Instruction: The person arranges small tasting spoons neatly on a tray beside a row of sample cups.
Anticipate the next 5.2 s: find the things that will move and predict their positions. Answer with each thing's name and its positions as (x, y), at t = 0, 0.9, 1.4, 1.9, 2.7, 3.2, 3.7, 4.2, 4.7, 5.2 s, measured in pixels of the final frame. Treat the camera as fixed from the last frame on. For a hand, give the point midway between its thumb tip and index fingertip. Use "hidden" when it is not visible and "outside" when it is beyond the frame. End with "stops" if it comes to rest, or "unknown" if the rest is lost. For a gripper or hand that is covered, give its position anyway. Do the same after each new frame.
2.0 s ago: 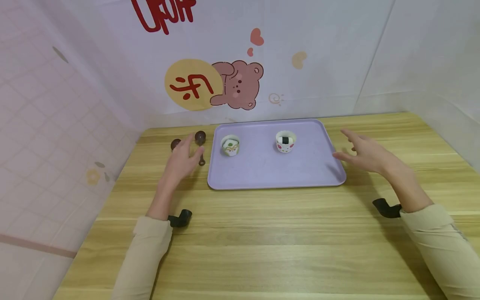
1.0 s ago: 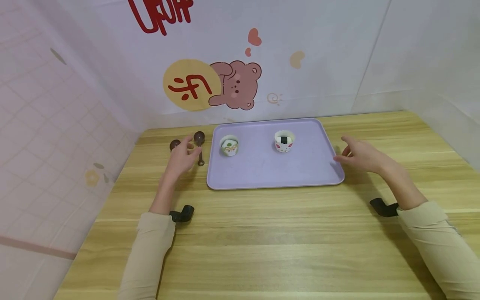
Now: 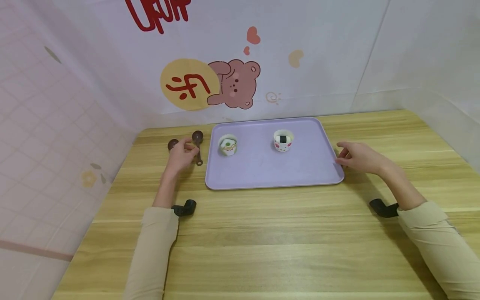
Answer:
small brown tasting spoon: (198, 147) (198, 147) (199, 146) (201, 149) (198, 145) (200, 142) (203, 138) (206, 136) (210, 134) (213, 132)
left hand: (194, 144) (196, 146) (198, 148) (200, 151) (198, 147) (200, 144) (203, 140) (206, 138) (209, 137) (213, 134)

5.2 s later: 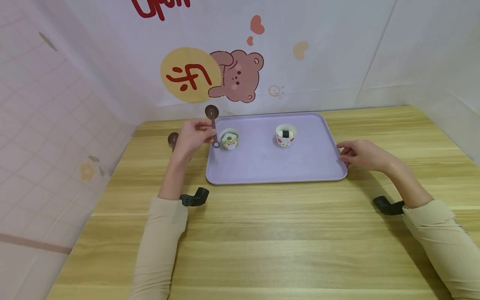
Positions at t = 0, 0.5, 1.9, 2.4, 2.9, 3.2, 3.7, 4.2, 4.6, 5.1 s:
small brown tasting spoon: (214, 125) (216, 123) (233, 123) (238, 125) (243, 126) (246, 127) (251, 129) (254, 130) stops
left hand: (214, 128) (217, 126) (233, 126) (238, 128) (244, 129) (247, 130) (251, 131) (255, 133) stops

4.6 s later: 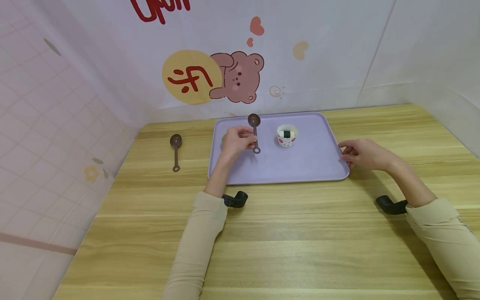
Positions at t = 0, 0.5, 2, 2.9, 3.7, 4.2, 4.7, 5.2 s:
small brown tasting spoon: (255, 132) (258, 133) (262, 140) stops
left hand: (256, 135) (259, 136) (264, 143) (262, 144) (262, 143) (260, 142) (258, 139) (259, 136)

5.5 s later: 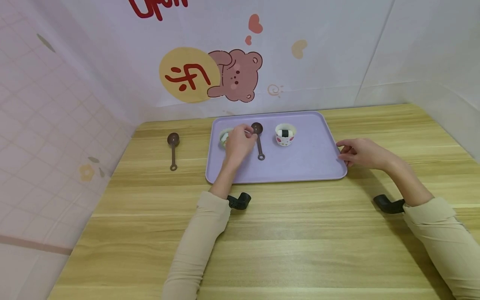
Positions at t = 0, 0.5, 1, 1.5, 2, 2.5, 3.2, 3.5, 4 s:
left hand: (255, 133) (256, 132) (254, 131) (249, 130) (243, 131) (240, 130) (232, 131) (229, 130) (221, 126)

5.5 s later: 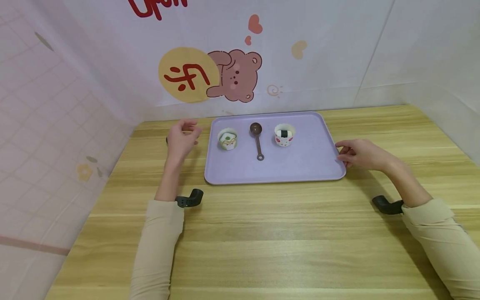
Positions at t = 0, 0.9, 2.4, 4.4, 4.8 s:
small brown tasting spoon: (167, 142) (167, 142) (167, 142) (174, 151) (175, 150)
left hand: (198, 126) (188, 131) (168, 140) (172, 151) (172, 152)

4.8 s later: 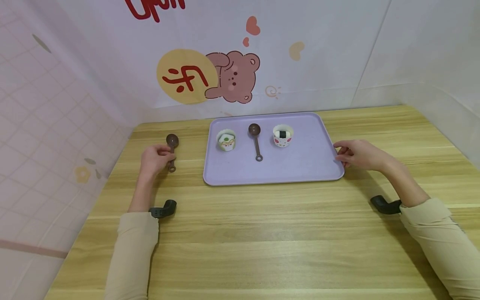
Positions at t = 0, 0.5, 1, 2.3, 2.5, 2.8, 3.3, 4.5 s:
small brown tasting spoon: (173, 152) (172, 152) (173, 150) (178, 142) (179, 142) (180, 140) (188, 134) (197, 128)
left hand: (171, 153) (172, 154) (173, 151) (178, 144) (179, 143) (180, 141) (187, 135) (198, 129)

